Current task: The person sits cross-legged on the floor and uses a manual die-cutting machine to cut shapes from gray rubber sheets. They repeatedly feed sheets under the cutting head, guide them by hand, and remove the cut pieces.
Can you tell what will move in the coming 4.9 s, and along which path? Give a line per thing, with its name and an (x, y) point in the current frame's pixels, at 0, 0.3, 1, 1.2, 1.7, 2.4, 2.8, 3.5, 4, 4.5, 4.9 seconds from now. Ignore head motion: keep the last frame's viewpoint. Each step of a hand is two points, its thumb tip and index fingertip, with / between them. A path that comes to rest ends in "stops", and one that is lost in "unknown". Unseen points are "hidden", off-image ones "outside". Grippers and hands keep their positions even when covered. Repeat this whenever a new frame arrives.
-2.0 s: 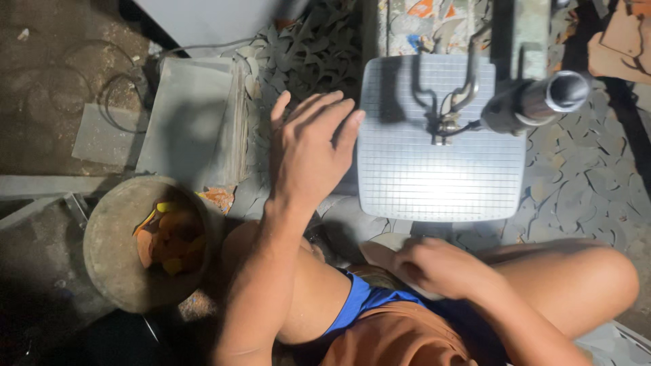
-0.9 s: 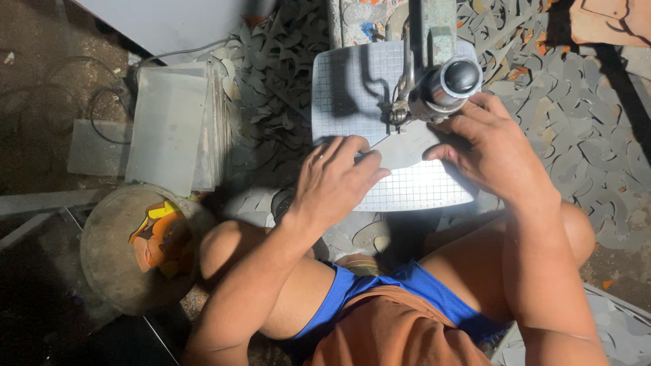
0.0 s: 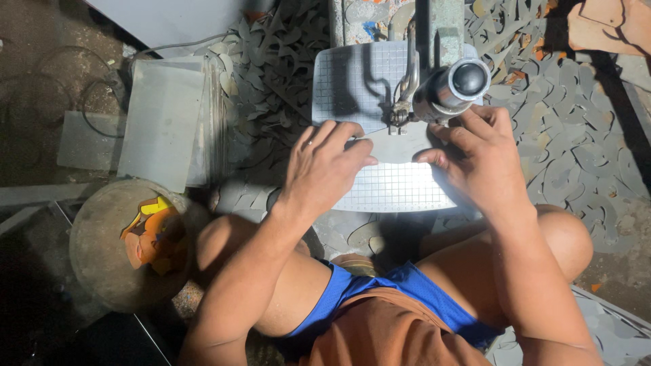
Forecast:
gray rubber piece: (399, 144) (397, 142) (397, 134) (396, 133) (398, 129) (407, 138) (404, 139) (402, 138) (397, 134) (391, 139) (400, 138)
left hand: (374, 160)/(367, 151) (367, 151)/(361, 142) (362, 130)/(356, 120) (362, 125)/(358, 111) (363, 111)/(356, 100) (398, 169)/(374, 124) (403, 159)/(373, 114) (390, 142)/(378, 99) (385, 128)/(381, 87) (389, 121)/(377, 94) (411, 160)/(380, 132)
right hand: (423, 161)/(434, 131) (418, 163)/(436, 133) (403, 159)/(435, 142) (400, 159)/(438, 143) (395, 151)/(435, 136) (444, 182)/(436, 159) (419, 185)/(423, 156) (395, 180)/(406, 150) (385, 172)/(403, 146) (421, 139)/(432, 125) (427, 144)/(432, 111)

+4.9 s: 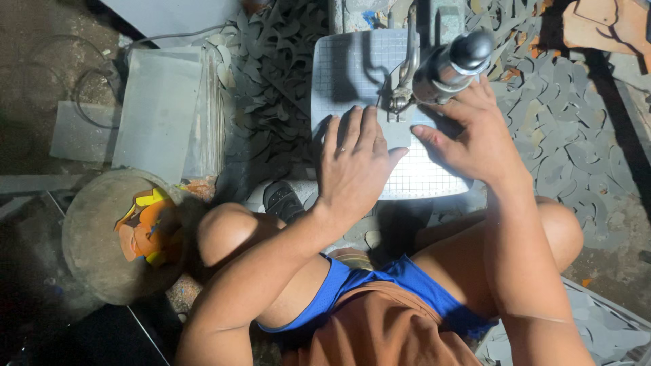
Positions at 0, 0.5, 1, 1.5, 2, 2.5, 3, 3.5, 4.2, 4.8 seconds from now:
gray rubber piece: (394, 130) (393, 129) (389, 121) (387, 109) (383, 97) (381, 89) (379, 83) (334, 56) hidden hidden
left hand: (404, 152)/(374, 125) (397, 146)/(373, 114) (394, 142)/(373, 105) (391, 135)/(375, 97) (388, 128)/(374, 94) (384, 122)/(372, 90) (379, 115)/(369, 84) (348, 84)/(341, 59) (309, 103)/(296, 90) (293, 106)/(282, 94)
right hand: (419, 135)/(424, 103) (420, 128)/(421, 110) (426, 124)/(421, 111) (427, 124)/(423, 108) (426, 123)/(422, 108) (427, 125)/(423, 107) (434, 117)/(436, 92) (501, 82)/(508, 47) (323, 216)/(320, 204) (343, 229)/(330, 215)

